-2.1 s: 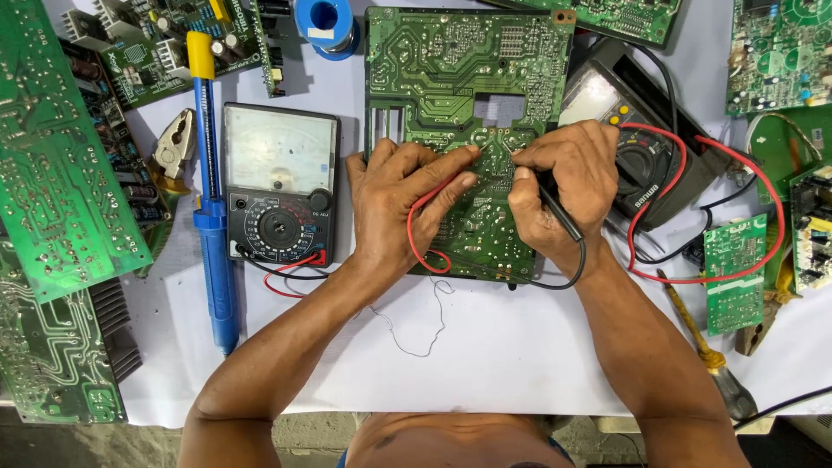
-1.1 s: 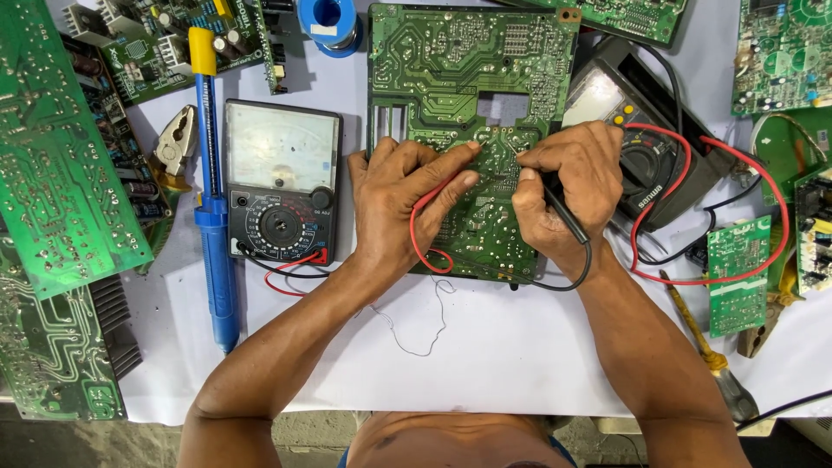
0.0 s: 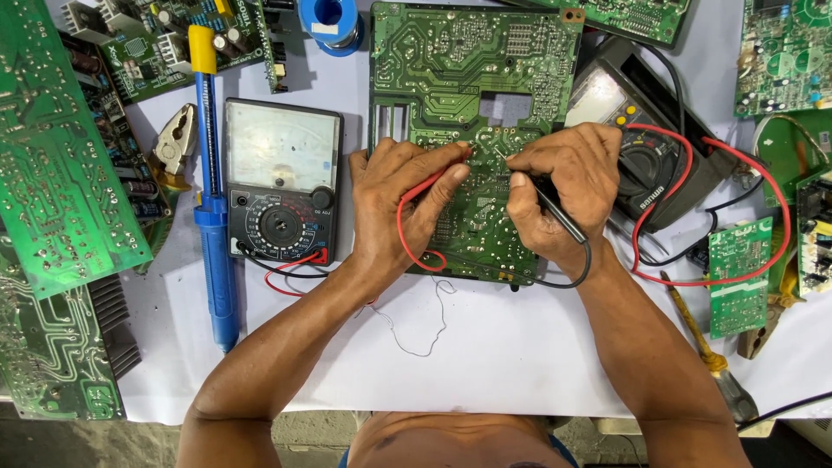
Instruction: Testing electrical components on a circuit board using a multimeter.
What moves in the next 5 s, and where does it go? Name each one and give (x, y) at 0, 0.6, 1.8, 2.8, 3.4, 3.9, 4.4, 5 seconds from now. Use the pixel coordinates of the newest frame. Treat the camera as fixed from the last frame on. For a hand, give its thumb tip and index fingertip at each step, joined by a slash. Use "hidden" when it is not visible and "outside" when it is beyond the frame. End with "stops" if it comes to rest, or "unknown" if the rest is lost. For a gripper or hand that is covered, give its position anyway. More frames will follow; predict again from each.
black multimeter probe: (553, 208) (541, 204) (527, 204) (510, 213) (528, 202) (519, 205) stops
left hand: (467, 171)/(468, 144) (461, 168)/(464, 145) (459, 171)/(461, 147) (454, 172)/(452, 151) (454, 151)/(456, 134) (453, 161)/(452, 142) stops
right hand: (516, 168)/(513, 168) (503, 166)/(505, 166) (494, 170)/(505, 160) (481, 178)/(492, 168) (495, 167)/(504, 157) (482, 174)/(490, 162) (485, 168)/(487, 152) (485, 170)/(486, 155)

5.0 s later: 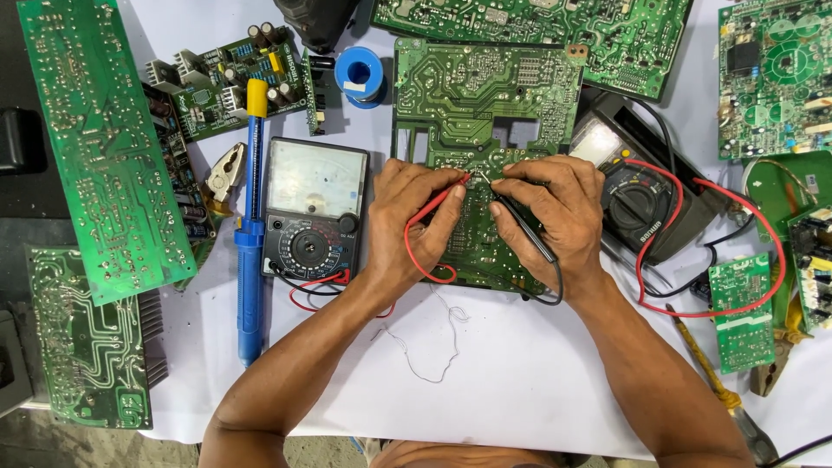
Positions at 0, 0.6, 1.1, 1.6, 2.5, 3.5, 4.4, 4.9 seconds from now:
red multimeter probe: (437, 200) (437, 203) (437, 203) (433, 211) (425, 212) (418, 212) (413, 212) (411, 217)
black multimeter probe: (525, 229) (525, 229) (529, 234) (527, 240) (532, 246) (516, 249) (525, 250) (525, 249)
left hand: (463, 189)/(463, 176) (461, 191)/(464, 182) (462, 190)/(465, 181) (460, 198)/(460, 198) (454, 208)/(459, 204) (450, 215)/(452, 209) (446, 214)/(449, 210) (442, 219)/(446, 217)
right hand: (494, 199)/(494, 185) (491, 200)/(492, 189) (494, 205)/(493, 198) (489, 211)/(489, 205) (485, 221)/(486, 219) (476, 226)/(481, 217) (477, 227)/(483, 223) (474, 233)/(477, 224)

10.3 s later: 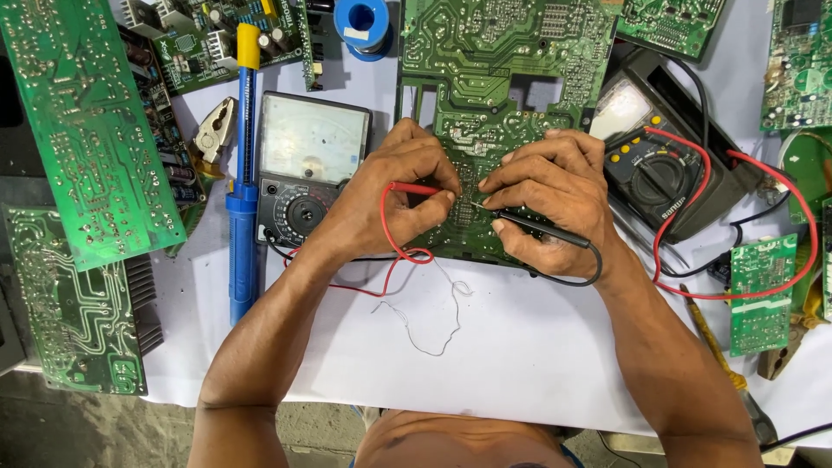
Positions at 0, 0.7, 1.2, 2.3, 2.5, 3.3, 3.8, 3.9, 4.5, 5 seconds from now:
left hand: (452, 197)/(455, 198) (453, 197)/(455, 197) (451, 198)/(454, 198) (453, 178)/(458, 176) (453, 179)/(458, 177) (452, 182)/(457, 180) (454, 184)/(459, 182) (453, 182)/(460, 183) (459, 186)/(464, 184) (464, 196)/(467, 197)

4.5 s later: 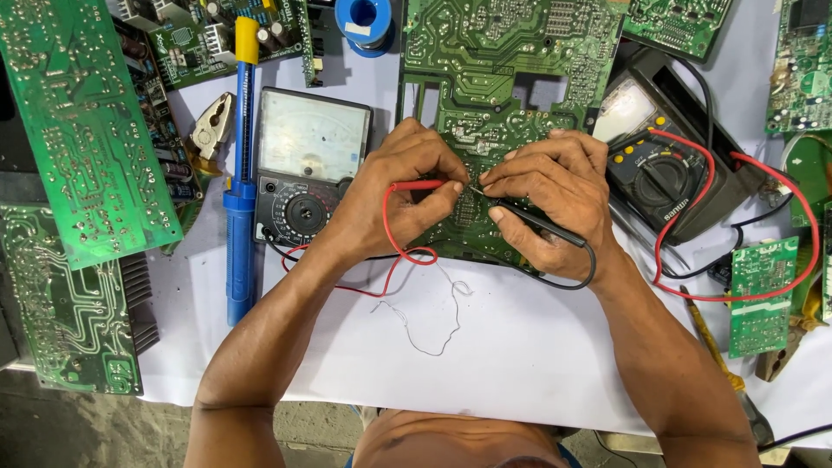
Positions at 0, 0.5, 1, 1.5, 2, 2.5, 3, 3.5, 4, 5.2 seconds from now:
left hand: (461, 186)/(466, 184) (466, 196)/(469, 197) (466, 194)/(471, 195) (466, 187)/(471, 185) (466, 188)/(474, 187) (468, 189)/(473, 189) (467, 186)/(475, 182) (472, 192)/(476, 180) (469, 196)/(475, 189) (467, 202)/(468, 197)
right hand: (489, 204)/(488, 196) (496, 203)/(494, 199) (497, 202)/(496, 197) (499, 197)/(499, 191) (497, 199)/(496, 191) (496, 199)/(495, 191) (494, 199)/(494, 191) (496, 205)/(496, 195) (494, 212)/(495, 202) (498, 212)/(502, 207)

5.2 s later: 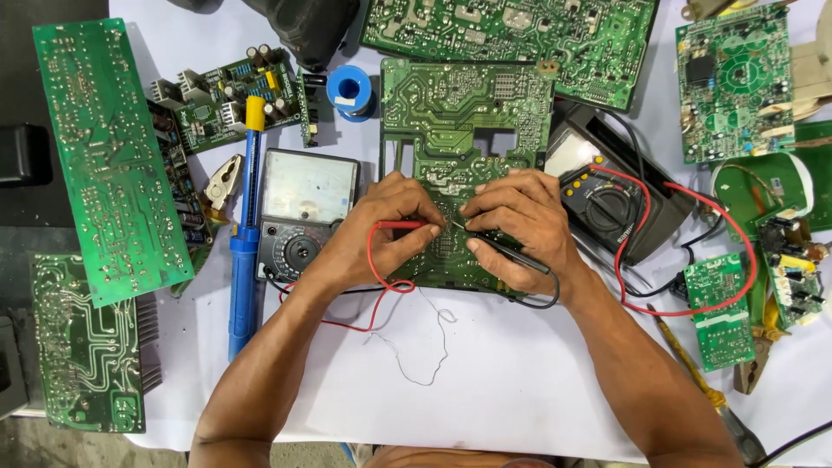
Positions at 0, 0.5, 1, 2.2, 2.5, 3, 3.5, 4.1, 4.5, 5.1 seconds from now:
red multimeter probe: (403, 225) (403, 223) (404, 228) (408, 259) (410, 262) (407, 265) stops
left hand: (440, 230)/(440, 226) (436, 229)/(438, 227) (439, 237)/(440, 233) (437, 246)/(433, 236) (440, 246)/(436, 237) (439, 249)/(438, 244) (437, 248)/(435, 244) (439, 254)/(437, 249) stops

